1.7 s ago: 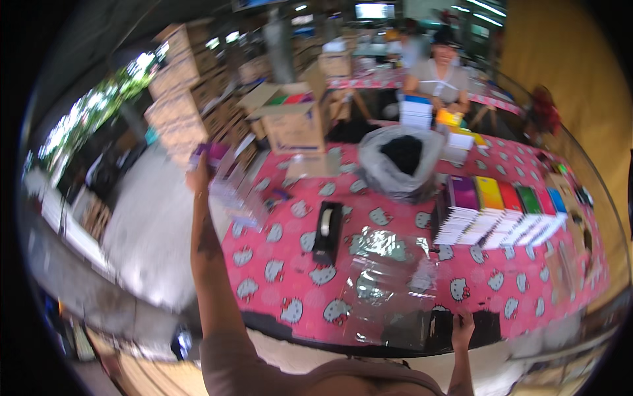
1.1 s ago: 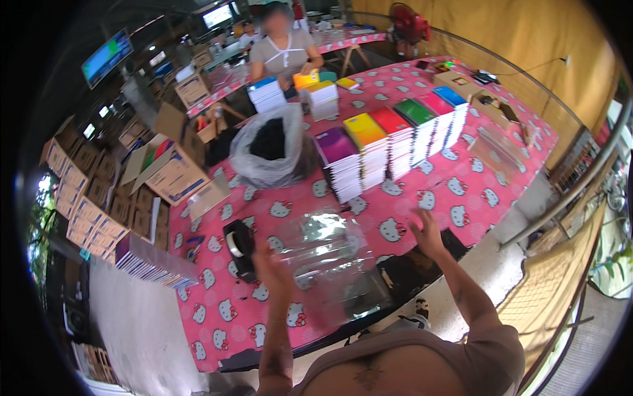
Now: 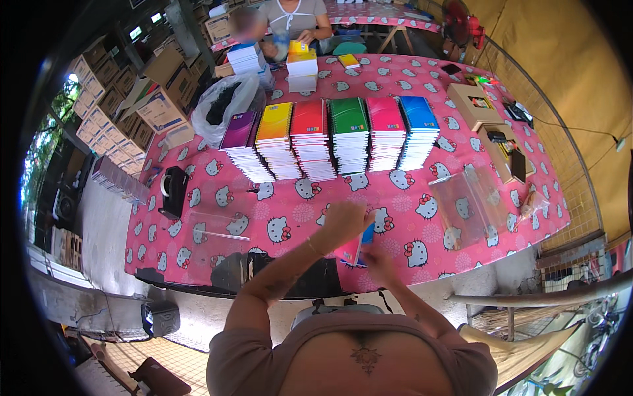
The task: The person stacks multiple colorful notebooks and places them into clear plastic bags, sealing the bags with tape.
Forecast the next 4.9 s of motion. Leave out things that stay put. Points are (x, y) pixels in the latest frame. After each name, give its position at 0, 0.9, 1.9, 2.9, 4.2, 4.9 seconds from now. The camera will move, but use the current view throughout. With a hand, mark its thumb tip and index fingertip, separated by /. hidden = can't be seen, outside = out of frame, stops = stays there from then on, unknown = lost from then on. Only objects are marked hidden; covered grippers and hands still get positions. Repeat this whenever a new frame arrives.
stack of assorted spiral notebooks: (362, 241) (354, 245) (349, 246) (347, 248) (332, 246) (235, 255)
left hand: (372, 216)/(359, 214) (347, 268)/(351, 259) (357, 222)/(338, 230) (321, 228)/(317, 207) (328, 253)/(328, 237) (244, 267)/(230, 238)
right hand: (368, 252)/(367, 245) (379, 227)/(369, 217) (380, 163)/(385, 139) (368, 192)/(365, 181) (336, 239)/(340, 236) (240, 271)/(259, 238)

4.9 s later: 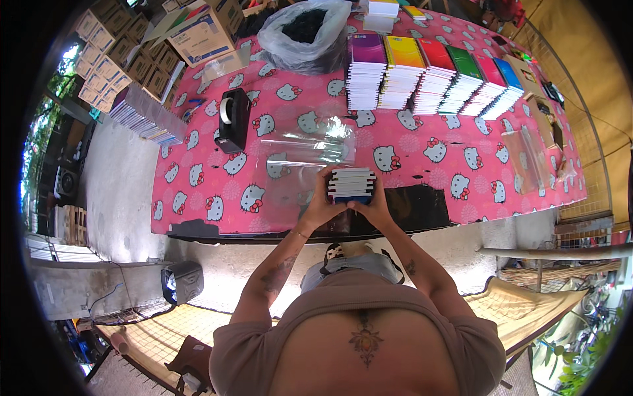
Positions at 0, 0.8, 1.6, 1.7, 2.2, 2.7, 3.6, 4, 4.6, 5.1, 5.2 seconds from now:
stack of assorted spiral notebooks: (351, 185) (358, 186) (319, 168) (316, 167) (312, 167) (307, 165) (307, 165) (307, 165) (307, 165) (310, 165) (313, 163)
clear plastic wrapper: (302, 173) (302, 173) (302, 173) (302, 173) (302, 173) (307, 182) (306, 169) (302, 157) (304, 156) (303, 163) (306, 164)
left hand: (350, 201)/(336, 166) (371, 211)/(359, 162) (307, 149)/(294, 169) (303, 149)/(292, 170) (292, 155)/(289, 167) (283, 173)/(285, 180) (277, 160)/(278, 160) (309, 136)/(307, 133) (307, 140)/(308, 134) (307, 171)/(310, 163) (309, 171)/(314, 163)
right hand: (346, 205)/(367, 167) (344, 203)/(355, 171) (343, 171)/(349, 152) (342, 165)/(344, 158) (339, 167)/(339, 162) (345, 186)/(346, 176) (309, 196)/(308, 179) (304, 198)/(304, 177) (304, 196)/(301, 176) (307, 194)/(304, 174) (312, 191)/(312, 169)

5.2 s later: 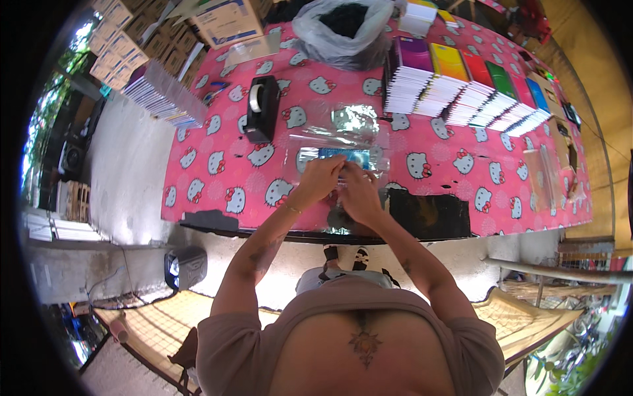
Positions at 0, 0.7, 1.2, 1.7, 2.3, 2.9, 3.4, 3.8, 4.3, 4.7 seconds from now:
stack of assorted spiral notebooks: (345, 162) (334, 167) (343, 165) (342, 164) (338, 157) (331, 160) (332, 175) (324, 171) (324, 167) (335, 165)
clear plastic wrapper: (338, 162) (332, 168) (339, 166) (340, 164) (336, 157) (332, 159) (330, 173) (324, 169) (325, 164) (337, 163)
left hand: (339, 170)/(344, 162) (247, 127)/(248, 127) (250, 139)/(248, 141) (343, 168)/(327, 168) (328, 177)/(326, 161) (326, 174)/(315, 140) (253, 124)/(252, 124) (244, 140)/(243, 137) (305, 154)/(316, 147) (337, 149)/(340, 144)
right hand: (340, 191)/(342, 168) (352, 184)/(353, 165) (355, 186)/(358, 170) (346, 187)/(350, 166) (346, 126)/(349, 138) (349, 136)/(347, 126) (331, 175)/(329, 164) (319, 172)/(320, 154) (318, 178)/(318, 154) (349, 185)/(341, 162)

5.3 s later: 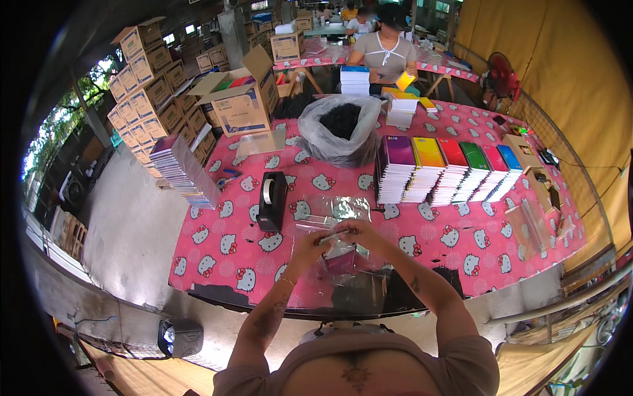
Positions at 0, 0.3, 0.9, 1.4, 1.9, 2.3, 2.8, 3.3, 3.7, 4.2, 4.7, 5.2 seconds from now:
left hand: (331, 244)/(331, 233) (329, 247)/(327, 232) (333, 241)/(329, 238) (337, 238)/(331, 237) (294, 219)/(290, 213) (266, 216)/(267, 214) (337, 236)/(332, 229) (344, 242)/(338, 224) (334, 259)/(321, 241) (339, 250)/(335, 236) (263, 211)/(264, 215) (287, 230)/(288, 224)
right hand: (340, 238)/(334, 227) (341, 250)/(334, 231) (342, 246)/(339, 233) (357, 236)/(354, 230) (338, 243)/(338, 228) (349, 241)/(349, 226) (345, 241)/(345, 224) (357, 235)/(358, 227) (357, 253)/(345, 246) (345, 252)/(346, 237) (331, 263)/(333, 250) (329, 263)/(332, 249)

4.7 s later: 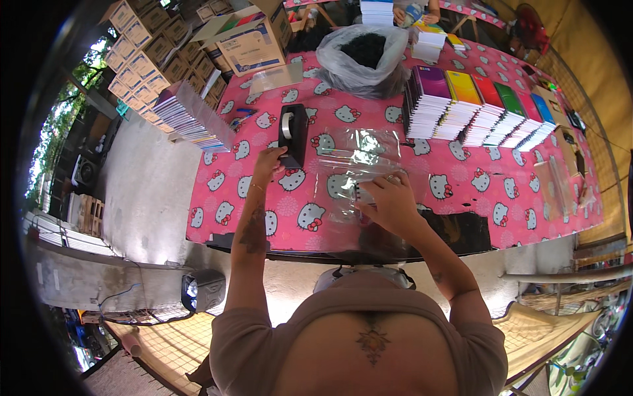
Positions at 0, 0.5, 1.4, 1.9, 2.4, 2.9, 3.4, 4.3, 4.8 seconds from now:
stack of assorted spiral notebooks: (373, 198) (359, 203) (380, 203) (382, 199) (381, 200) (391, 195) (378, 199) (377, 193) (295, 193)
clear plastic wrapper: (371, 196) (358, 201) (380, 201) (383, 196) (382, 197) (392, 193) (378, 197) (377, 191) (295, 193)
left hand: (285, 147)/(285, 151) (312, 166)/(313, 160) (386, 184)/(394, 163) (371, 182)/(375, 174) (374, 199)/(372, 189) (380, 172)/(378, 163) (282, 146)/(282, 149) (376, 183)/(374, 180) (305, 204)/(289, 187)
right hand: (363, 202)/(365, 187) (360, 202)/(363, 186) (380, 217)/(378, 198) (384, 184)/(382, 168) (383, 203)/(382, 190) (388, 187)/(396, 169) (382, 188)/(390, 175) (388, 189)/(396, 172) (388, 197)/(398, 173)

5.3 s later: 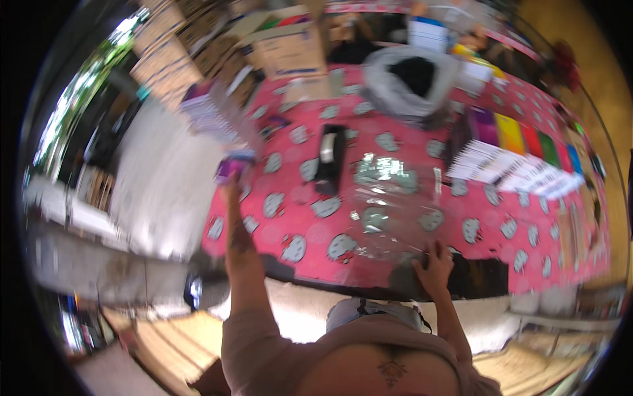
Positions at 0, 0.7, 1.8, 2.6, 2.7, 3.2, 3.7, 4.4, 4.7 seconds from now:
stack of assorted spiral notebooks: (235, 170) (303, 183) stops
clear plastic wrapper: (235, 170) (303, 183) stops
green spiral notebook: (547, 148) (547, 148) (553, 148) (533, 242) (533, 242) hidden hidden hidden hidden
red spiral notebook: (530, 141) (530, 141) (538, 141) (525, 246) (525, 246) hidden hidden hidden hidden
yellow spiral notebook: (508, 133) (508, 133) (508, 133) (526, 137) (542, 150) (545, 247) (545, 247) (545, 247) hidden
red spiral notebook: hidden hidden hidden (539, 143) (544, 162) (534, 238) hidden hidden hidden
pink spiral notebook: hidden hidden (562, 154) (562, 154) (562, 154) (562, 154) (522, 242) (522, 250) (522, 250)
green spiral notebook: hidden hidden hidden (545, 146) (545, 146) (545, 146) (545, 190) (524, 243) (524, 243)
blue spiral notebook: hidden hidden (572, 155) (572, 155) (572, 155) (572, 155) (572, 155) (577, 164) (531, 244)
purple spiral notebook: (483, 125) (483, 125) (483, 125) (483, 125) (483, 125) (483, 125) (483, 125) (493, 133) (520, 228)
left hand: (235, 175)/(228, 179) (568, 193)/(573, 179) (529, 153)/(534, 142) (508, 154)/(514, 135) (517, 159)/(519, 144) (546, 188)/(543, 178) (543, 169)/(548, 162) (485, 150)/(490, 134) (523, 209)/(520, 201)
right hand: (416, 265)/(429, 244) (570, 181)/(579, 163) (546, 166)/(547, 156) (524, 162)/(525, 149) (536, 178)/(538, 172) (550, 195)/(556, 177) (528, 238)/(529, 233) (573, 192)/(573, 182) (520, 260)/(523, 254)

